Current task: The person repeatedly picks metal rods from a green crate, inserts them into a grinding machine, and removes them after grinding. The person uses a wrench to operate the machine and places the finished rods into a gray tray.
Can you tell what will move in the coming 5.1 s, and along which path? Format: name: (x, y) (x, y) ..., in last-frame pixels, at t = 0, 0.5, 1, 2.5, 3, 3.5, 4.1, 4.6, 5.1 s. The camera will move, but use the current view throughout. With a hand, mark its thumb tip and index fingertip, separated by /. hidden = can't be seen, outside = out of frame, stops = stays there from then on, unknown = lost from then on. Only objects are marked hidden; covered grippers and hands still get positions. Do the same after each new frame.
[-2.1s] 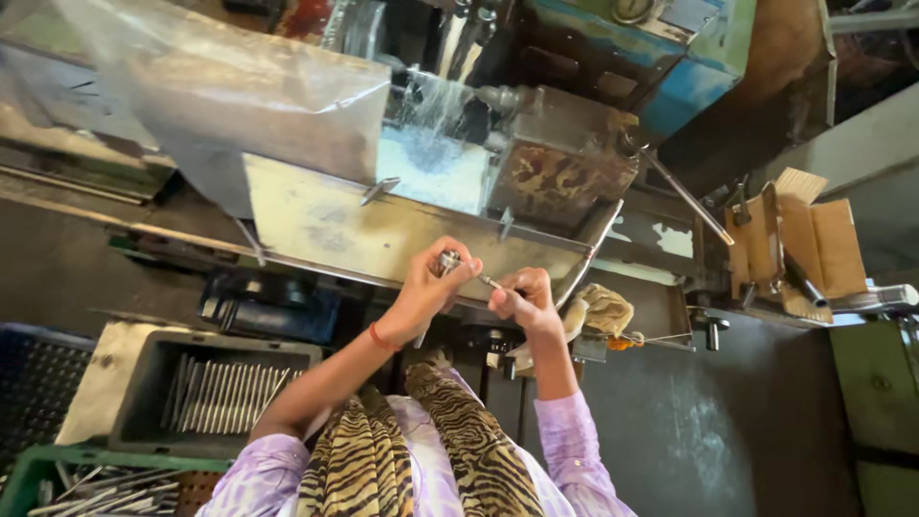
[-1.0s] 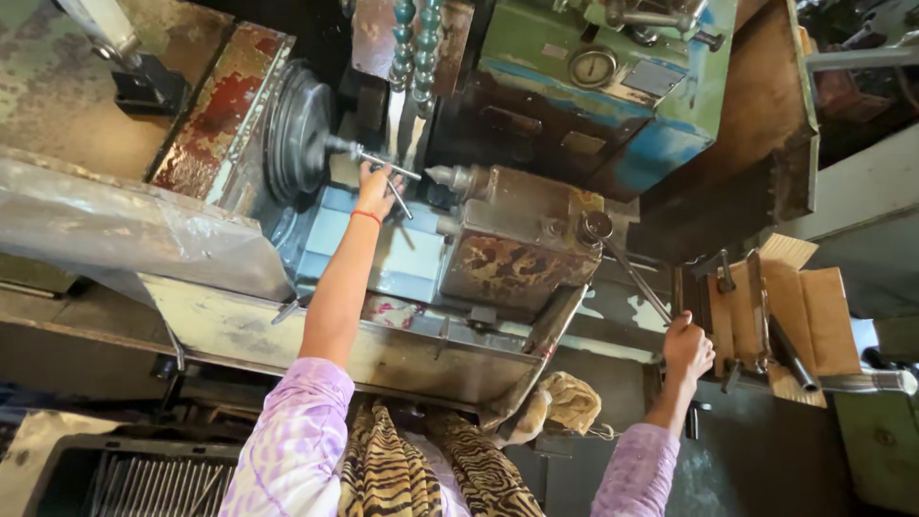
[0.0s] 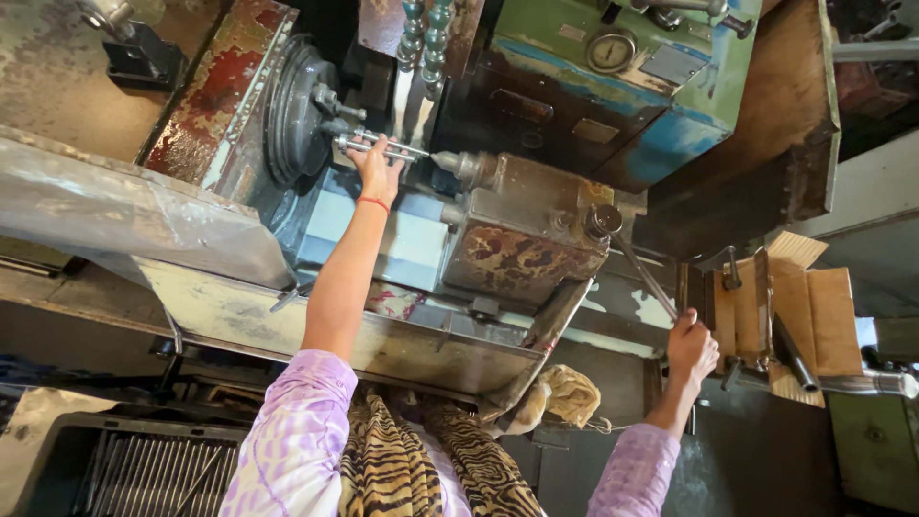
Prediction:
long steel tailstock lever: (645, 276) (654, 285) (651, 298) stops
steel rod: (370, 149) (374, 151) (380, 158) (208, 438) (347, 396) (335, 429) (279, 490) (251, 505) (267, 494)
small metal ring clamp: (342, 142) (342, 143) (345, 143) (192, 409) (324, 380) (296, 428) (248, 473) outside (216, 502)
small flat metal gauge: (442, 342) (442, 342) (442, 342) hidden (409, 331) (354, 463) (296, 495) outside (310, 507)
left hand: (386, 127)/(360, 121) (386, 123)/(357, 117) (374, 114)/(361, 122) (173, 395)/(197, 416) (325, 350)/(339, 327) (293, 385)/(295, 387) (290, 469)/(286, 469) (200, 458)/(201, 463) (215, 449)/(221, 441)
right hand: (691, 308)/(687, 325) (685, 330)/(698, 333) (667, 376)/(665, 381) (534, 363)/(537, 345) (390, 313)/(409, 317) (366, 442)/(359, 442) (296, 473)/(305, 471) (301, 494)/(304, 492) (322, 484)/(331, 482)

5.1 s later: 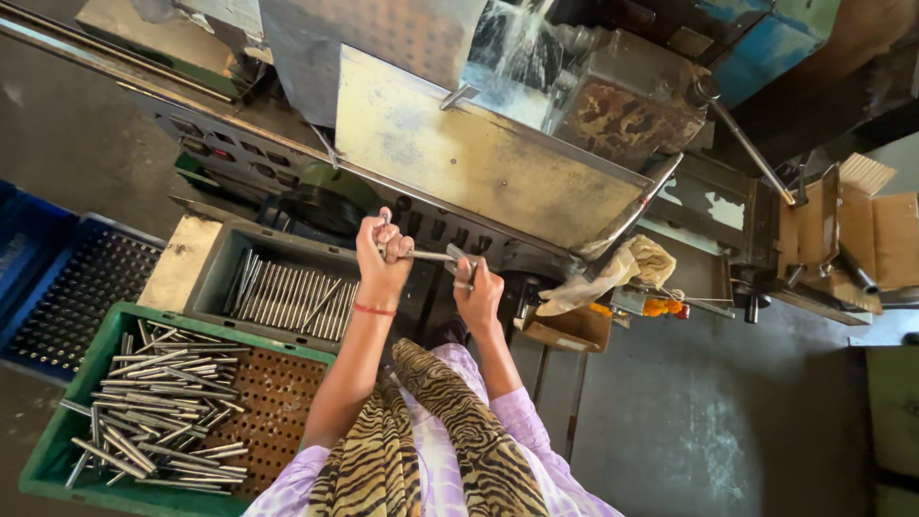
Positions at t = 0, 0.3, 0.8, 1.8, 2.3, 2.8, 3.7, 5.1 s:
steel rod: (421, 254) (420, 245) (369, 208) (343, 263) (303, 263) (317, 292) hidden hidden
steel rod: hidden hidden hidden hidden hidden hidden (250, 389) (435, 259)
small metal ring clamp: (383, 250) (381, 247) (324, 217) (342, 262) (303, 263) (403, 233) (431, 274) (448, 250)
small metal wrench: (464, 284) (440, 275) (541, 237) (383, 261) (350, 254) (434, 238) (457, 281) (477, 268)
small flat metal gauge: (459, 263) (434, 258) (519, 219) (590, 150) stops
left hand: (379, 215)/(384, 210) (377, 212)/(375, 216) (330, 188)/(326, 193) (363, 243)/(357, 266) (318, 239)/(326, 254) (319, 313)/(313, 305) (239, 377)/(238, 383) (453, 264)/(445, 239)
right hand: (462, 257)/(465, 265) (438, 256)/(445, 260) (537, 218)/(527, 212) (393, 248)/(388, 268) (331, 247)/(332, 242) (433, 240)/(433, 234) (453, 283)/(455, 277) (474, 268)/(479, 260)

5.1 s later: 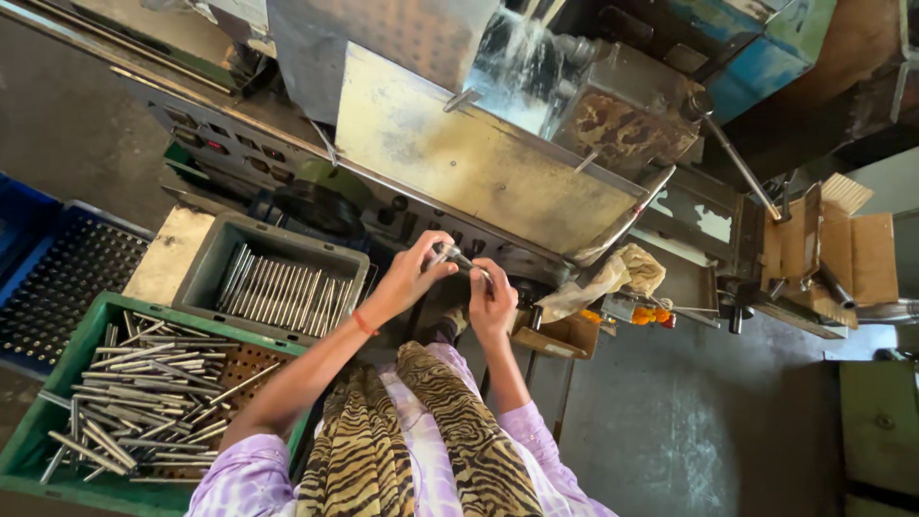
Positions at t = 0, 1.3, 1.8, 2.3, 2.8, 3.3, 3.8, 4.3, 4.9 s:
steel rod: (435, 258) (479, 216) (569, 150) (527, 177) (478, 208) (445, 231) (460, 270) (506, 221) (532, 65)
small metal ring clamp: (448, 250) (486, 211) (573, 142) (548, 131) (505, 164) (479, 193) (476, 228) (526, 193) (517, 29)
small metal wrench: (475, 269) (514, 238) (584, 206) (593, 149) (537, 182) (503, 225) (513, 262) (556, 231) hidden
left hand: (453, 264)/(445, 239) (511, 221)/(501, 213) (599, 147)/(587, 143) (564, 137)/(561, 137) (521, 170)/(515, 175) (499, 203)/(492, 206) (495, 238)/(489, 233) (552, 201)/(545, 199) (545, 13)/(527, 7)
right hand: (473, 268)/(478, 261) (510, 239)/(514, 238) (566, 201)/(562, 215) (602, 162)/(596, 146) (538, 191)/(550, 183) (501, 227)/(509, 219) (513, 275)/(528, 283) (560, 244)/(564, 252) (767, 170)/(769, 192)

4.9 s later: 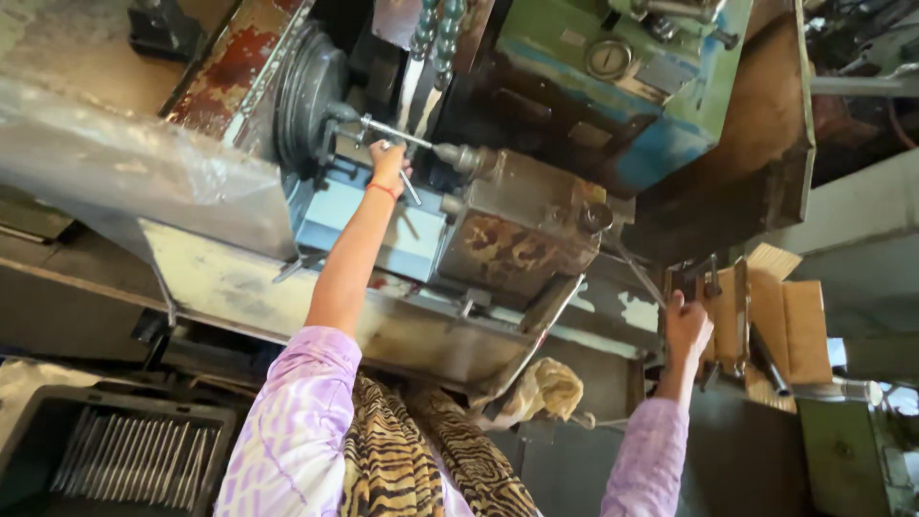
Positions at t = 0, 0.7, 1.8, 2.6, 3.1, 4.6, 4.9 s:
steel rod: (399, 135) (403, 149) (400, 169) (170, 388) (187, 439) (186, 479) (117, 441)
steel rod: (406, 184) (389, 147) (405, 137) (405, 137) hidden hidden hidden
small metal ring clamp: (383, 146) (363, 122) hidden hidden hidden hidden hidden
small metal ring clamp: (365, 124) (379, 124) (371, 116) (177, 378) (168, 438) (137, 478) (54, 465)
small metal wrench: hidden hidden hidden hidden hidden (261, 491) (394, 407)
small flat metal gauge: (467, 306) (467, 306) (467, 306) (470, 295) (206, 440) (240, 478) (361, 403)
left hand: (412, 130)/(393, 122) (399, 112)/(368, 107) (393, 123)/(388, 142) (186, 366)/(194, 382) (141, 422)/(147, 400) (118, 454)/(119, 441) (35, 457)/(56, 448)
right hand: (675, 283)/(681, 302) (688, 294)/(682, 312) (561, 430)/(553, 438) (458, 282)/(479, 294) (210, 431)/(221, 428) (238, 472)/(249, 468) (377, 400)/(370, 388)

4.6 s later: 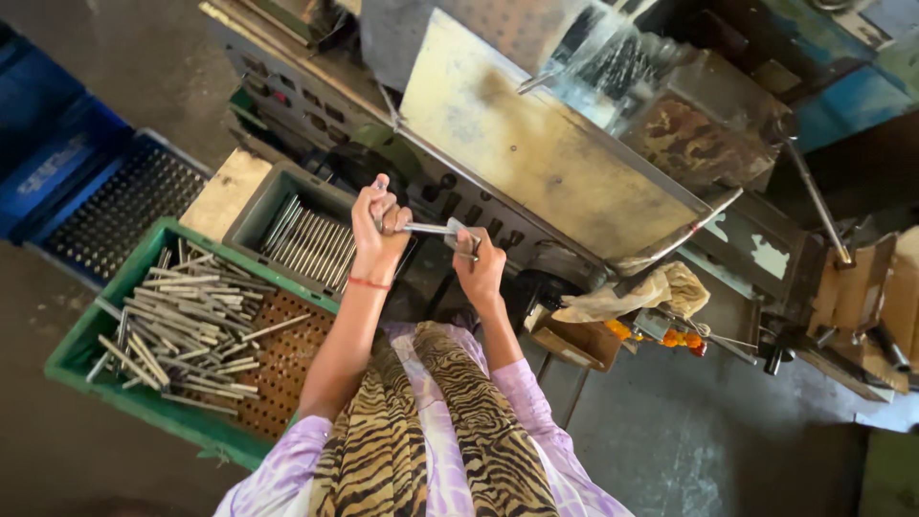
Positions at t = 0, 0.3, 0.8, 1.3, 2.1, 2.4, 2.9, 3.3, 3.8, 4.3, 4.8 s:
steel rod: (419, 227) (377, 184) (398, 204) (366, 236) (355, 216) (363, 254) hidden hidden hidden hidden hidden
steel rod: (276, 327) (276, 327) (276, 327) (276, 327) (276, 327) (276, 327) (285, 338) (319, 260) (418, 253) (435, 257) (430, 271)
small metal ring clamp: (379, 220) (326, 191) (398, 204) (366, 234) (353, 211) (420, 179) (464, 249) (440, 249) (422, 234) (440, 253) (463, 232)
small metal wrench: (468, 256) (585, 222) (494, 227) (406, 231) (394, 216) (450, 192) (490, 261) (466, 258) (450, 248) (466, 256) (490, 255)
small flat metal gauge: (459, 237) (560, 212) (646, 159) stops
left hand: (383, 188)/(384, 180) (327, 173)/(341, 171) (423, 197)/(412, 212) (392, 215)/(375, 239) (373, 212)/(373, 225) (369, 251)/(368, 232) (294, 318)/(288, 307) (315, 277)/(309, 266) (425, 251)/(427, 228) (447, 266)/(445, 243) (478, 243)/(475, 239)
right hand: (461, 231)/(458, 239) (573, 213)/(568, 203) (553, 186)/(546, 191) (420, 220)/(409, 230) (385, 204)/(387, 198) (450, 196)/(448, 191) (485, 262)/(487, 256) (463, 262)/(466, 255) (455, 254)/(454, 244) (484, 257)/(466, 271) (492, 253)/(499, 253)

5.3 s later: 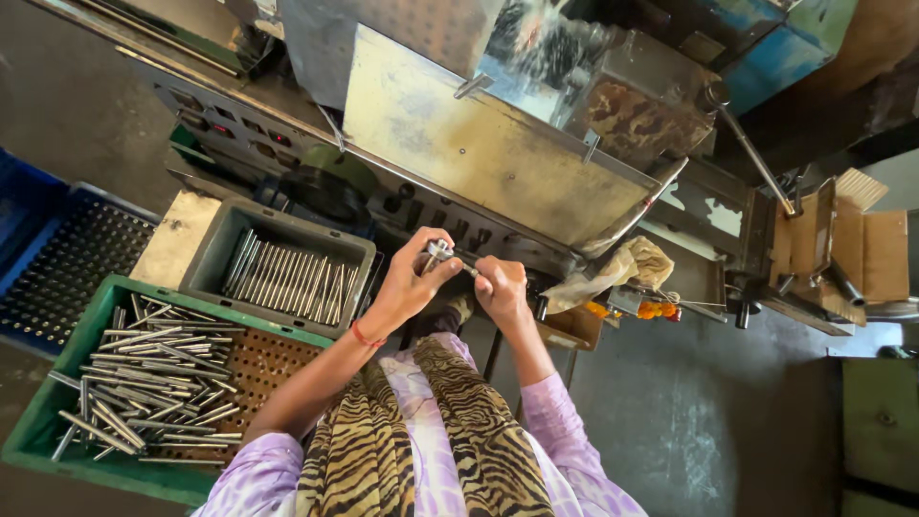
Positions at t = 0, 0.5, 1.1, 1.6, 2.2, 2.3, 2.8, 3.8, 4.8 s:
long steel tailstock lever: (754, 158) (754, 158) (754, 158) (748, 137) (741, 162) (738, 163) (743, 160) (742, 161) (759, 159)
steel rod: hidden hidden hidden hidden (541, 10) (542, 11) (557, 31) (524, 3) (459, 102)
steel rod: (429, 261) (456, 242) (492, 205) (556, 77) (544, 50) (543, 46) (554, 17) (549, 8) outside
small metal ring clamp: hidden hidden hidden hidden outside outside outside outside (463, 96)
small metal ring clamp: (438, 250) (462, 233) (499, 198) (552, 31) (548, 6) (547, 2) outside outside outside
small metal wrench: (470, 269) (494, 266) (525, 234) hidden hidden hidden hidden hidden hidden
left hand: (458, 267)/(451, 248) (475, 249)/(474, 230) (516, 209)/(513, 196) (574, 25)/(561, 25) outside outside outside outside (488, 101)/(477, 118)
right hand: (473, 276)/(478, 267) (498, 289)/(497, 291) (531, 246)/(529, 251) (770, 151)/(772, 164) (788, 185)/(776, 206) (785, 191)/(772, 213) (797, 186)/(781, 206) (785, 193)/(772, 213) (674, 262)/(677, 266)

